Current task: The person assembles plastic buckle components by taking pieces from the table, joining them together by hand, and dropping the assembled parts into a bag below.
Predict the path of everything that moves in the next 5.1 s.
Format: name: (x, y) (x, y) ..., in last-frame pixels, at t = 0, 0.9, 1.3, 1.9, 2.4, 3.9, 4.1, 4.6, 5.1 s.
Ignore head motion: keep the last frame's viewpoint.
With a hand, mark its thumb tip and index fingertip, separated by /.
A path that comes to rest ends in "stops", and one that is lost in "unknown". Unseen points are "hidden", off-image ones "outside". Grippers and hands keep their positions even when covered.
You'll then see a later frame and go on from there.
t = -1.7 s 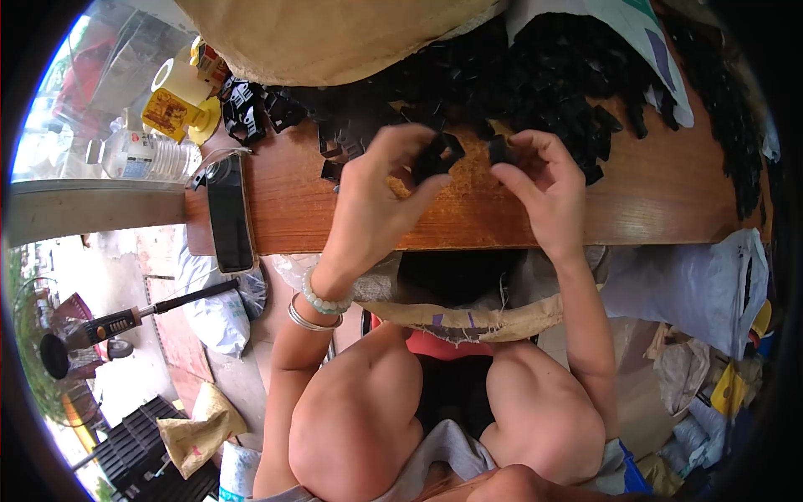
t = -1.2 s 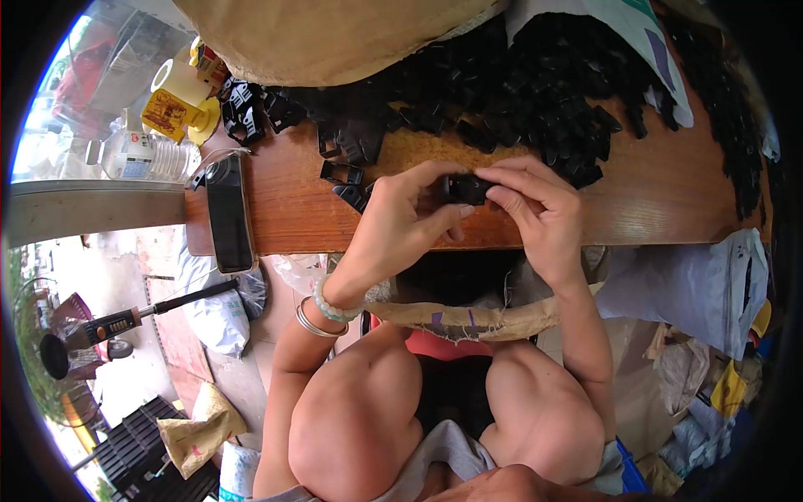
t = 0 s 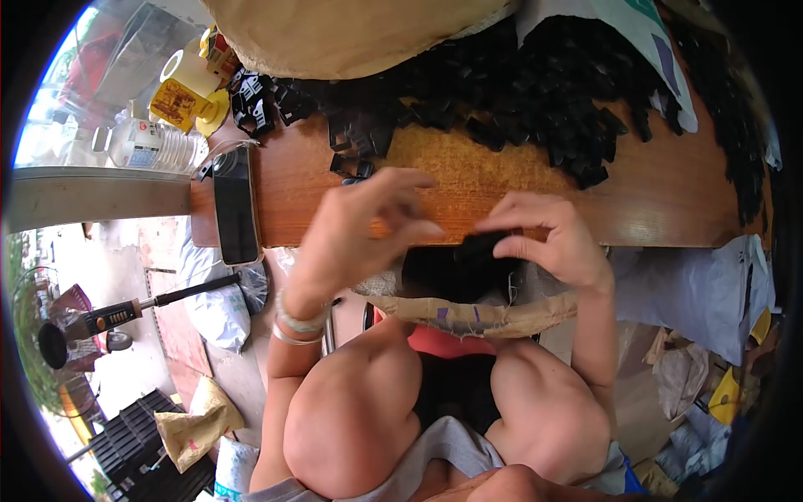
black buckle insert: hidden (474, 183) (466, 204) hidden hidden hidden hidden hidden hidden
black buckle frame: hidden (371, 182) (371, 182) (379, 185) (418, 196) hidden hidden hidden hidden
black buckle frame: hidden hidden hidden hidden hidden (368, 156) (362, 170) (462, 193) (468, 213)
black buckle insert: hidden hidden hidden hidden hidden (591, 180) (588, 187) (553, 185) (483, 215)
left hand: (426, 230)/(426, 170) (457, 206)/(443, 186) (460, 217)/(456, 188) (383, 197)/(373, 181) (411, 200)/(418, 178) (398, 170)/(367, 181) (380, 156)/(358, 173) (458, 215)/(453, 175) (475, 223)/(475, 198)
right hand: (500, 234)/(488, 215) (481, 196)/(478, 162) (476, 216)/(473, 173) (520, 140)/(521, 126) (505, 164)/(495, 142) (592, 186)/(591, 177) (577, 183)/(583, 170) (554, 202)/(562, 179) (495, 226)/(490, 206)

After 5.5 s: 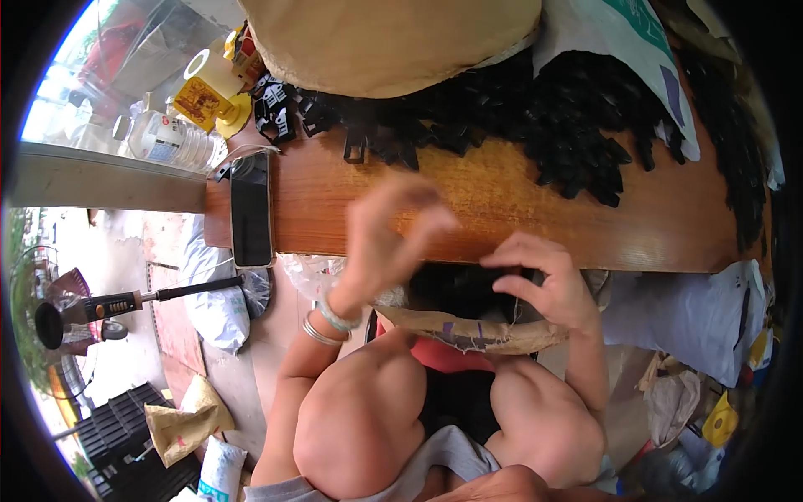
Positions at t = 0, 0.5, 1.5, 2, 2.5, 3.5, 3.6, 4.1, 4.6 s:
black smartphone: (251, 210) (251, 210) (251, 210) (245, 212) (236, 203) stops
black buckle frame: hidden hidden hidden hidden hidden hidden (397, 181) (540, 258) (506, 274)
left hand: (439, 207)/(432, 193) (343, 102)/(338, 96) (320, 92)/(306, 86) (270, 183)/(264, 145) (219, 157)/(216, 146) (399, 180)/(402, 159) (405, 180)/(409, 160) (525, 275)/(530, 265) (502, 284)/(517, 257)
right hand: (500, 272)/(494, 247) (493, 234)/(513, 166) (411, 265)/(385, 225) (413, 261)/(387, 219) (415, 257)/(390, 219) (616, 149)/(614, 126) (620, 123)/(617, 104) (636, 132)/(652, 112) (678, 137)/(683, 125)

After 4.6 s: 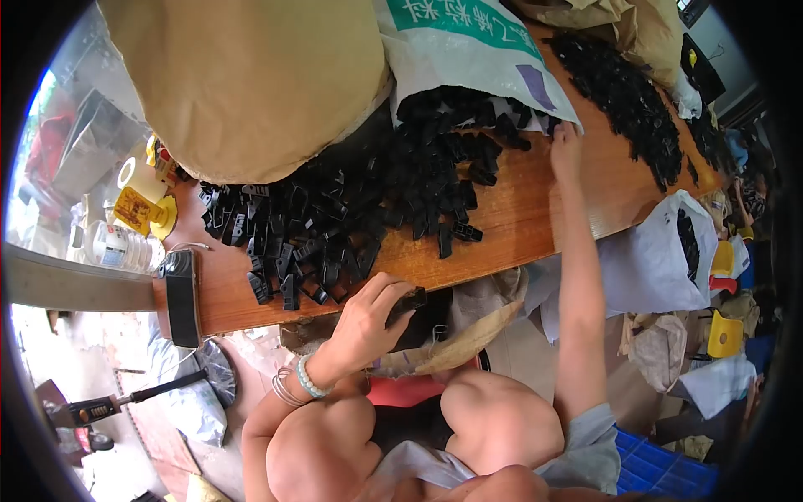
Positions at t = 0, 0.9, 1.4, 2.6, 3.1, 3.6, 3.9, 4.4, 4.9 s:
black buckle insert: hidden (472, 269) (428, 296) hidden hidden hidden hidden hidden hidden
black buckle frame: hidden hidden hidden hidden hidden (399, 279) (401, 284) (404, 296) hidden
black buckle insert: hidden hidden hidden hidden (443, 255) (413, 288) (415, 281) (413, 295) hidden
left hand: (408, 312)/(411, 285) (421, 320)/(414, 289) (412, 310)/(406, 286) (399, 309)/(393, 281) (363, 267)/(362, 253) (388, 284)/(396, 269) (397, 297)/(397, 267) (393, 292)/(390, 259) (334, 204)/(320, 204)
right hand: (556, 121)/(560, 108) (487, 246)/(488, 235) (427, 309)/(421, 278) (406, 302)/(395, 277) (441, 266)/(445, 248) (417, 295)/(416, 270) (416, 286)/(418, 266) (416, 302)/(409, 284) (479, 227)/(473, 211)

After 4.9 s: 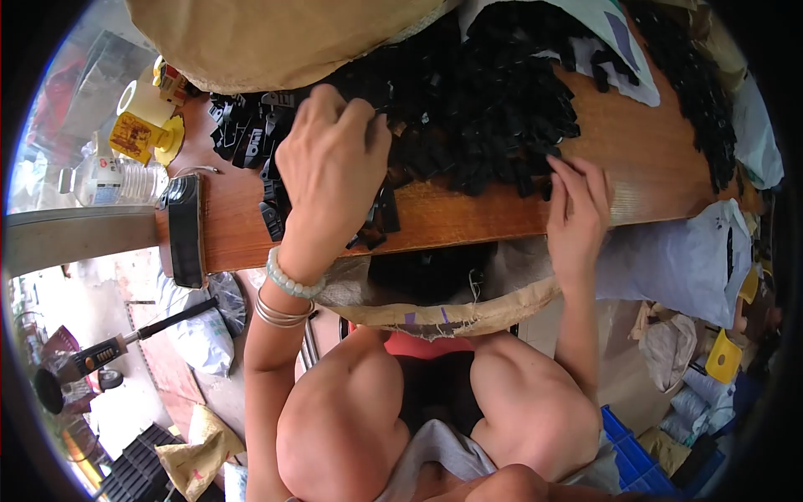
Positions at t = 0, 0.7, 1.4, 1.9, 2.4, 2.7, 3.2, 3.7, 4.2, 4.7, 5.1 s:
black buckle frame: (366, 95) (444, 224) (433, 220) (442, 224) hidden hidden hidden hidden hidden hidden hidden
black buckle insert: (552, 163) (456, 198) (456, 214) (460, 222) hidden hidden hidden hidden hidden hidden hidden
black buckle frame: hidden hidden hidden hidden hidden (423, 126) (434, 183) (438, 213) hidden hidden hidden
black buckle insert: hidden hidden hidden hidden hidden (501, 145) (451, 178) (454, 210) hidden hidden hidden
black buckle frame: hidden hidden hidden hidden hidden hidden hidden hidden hidden (394, 188) (413, 191)
black buckle insert: hidden hidden hidden hidden hidden hidden hidden hidden hidden (455, 154) (438, 186)
left hand: (383, 120)/(364, 118) (447, 240)/(445, 204) (434, 239)/(427, 192) (445, 241)/(442, 197) (417, 120)/(400, 100) (432, 140)/(417, 113) (455, 199)/(441, 177) (448, 228)/(444, 179) (315, 119)/(318, 102) (390, 186)/(396, 166) (421, 206)/(414, 170)
right hand: (554, 178)/(551, 157) (485, 211)/(478, 197) (461, 228)/(467, 205) (456, 235)/(458, 192) (460, 148)/(477, 129) (500, 158)/(504, 130) (469, 202)/(468, 181) (450, 223)/(450, 185) (472, 106)/(480, 89) (454, 168)/(459, 139) (446, 201)/(446, 178)

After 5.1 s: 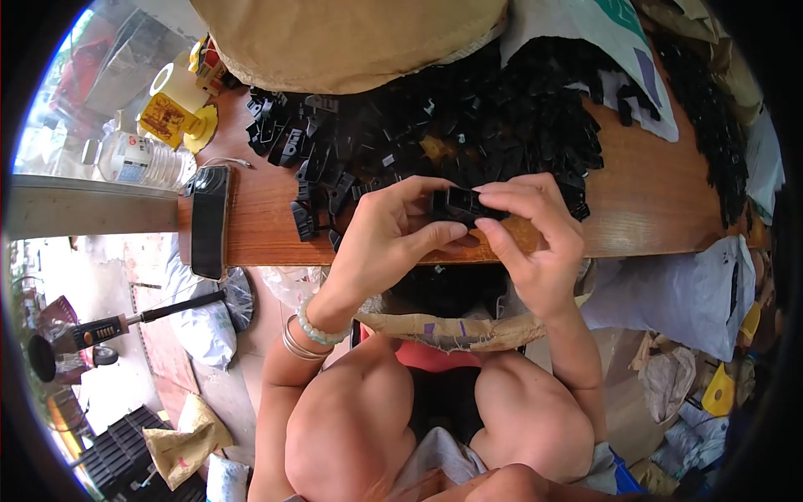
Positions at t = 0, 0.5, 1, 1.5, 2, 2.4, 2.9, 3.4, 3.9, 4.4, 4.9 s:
black buckle frame: (450, 207) (461, 242) hidden hidden hidden hidden hidden hidden hidden hidden hidden
black buckle insert: (477, 205) (478, 240) hidden hidden hidden hidden hidden hidden hidden hidden hidden
black buckle frame: hidden hidden hidden (414, 199) (443, 194) (451, 211) hidden hidden hidden hidden hidden
black buckle insert: hidden hidden hidden (525, 121) (466, 192) (468, 208) hidden hidden hidden hidden hidden
black buckle frame: hidden hidden hidden hidden hidden hidden (405, 159) (403, 162) (434, 181) (454, 239) hidden
black buckle insert: hidden hidden hidden hidden hidden hidden hidden (512, 105) (455, 178) (466, 236) hidden
left hand: (458, 222)/(452, 188) (464, 254)/(460, 202) (402, 173)/(401, 162) (400, 197)/(415, 170) (439, 213)/(440, 179) (447, 232)/(451, 184) (400, 178)/(394, 147) (384, 152)/(398, 140) (444, 196)/(443, 172) (448, 210)/(443, 165) (419, 137)/(403, 115)
right hand: (481, 220)/(485, 199) (483, 243)/(482, 213) (553, 122)/(548, 109) (515, 123)/(507, 98) (466, 205)/(473, 187) (462, 222)/(462, 182) (497, 162)/(494, 153) (501, 119)/(500, 88) (456, 192)/(452, 180) (472, 237)/(468, 220) (487, 145)/(484, 133)

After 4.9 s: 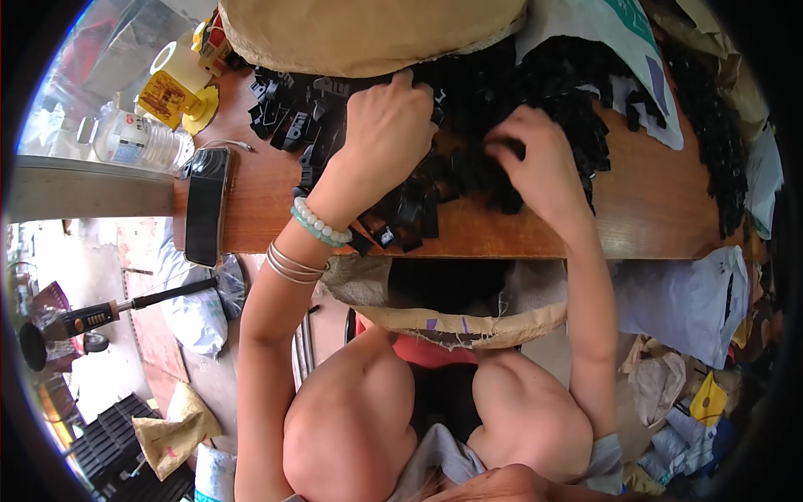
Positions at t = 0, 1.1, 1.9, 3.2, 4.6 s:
black buckle frame: hidden (455, 213) (473, 230) hidden hidden
left hand: (430, 127)/(415, 104) (451, 229)/(450, 192) (470, 247)/(468, 213) (334, 149)/(316, 148) (432, 221)/(421, 180)
right hand: (499, 140)/(497, 127) (501, 237)/(512, 223) (503, 245)/(513, 235) (521, 209)/(523, 206) (485, 206)/(494, 194)

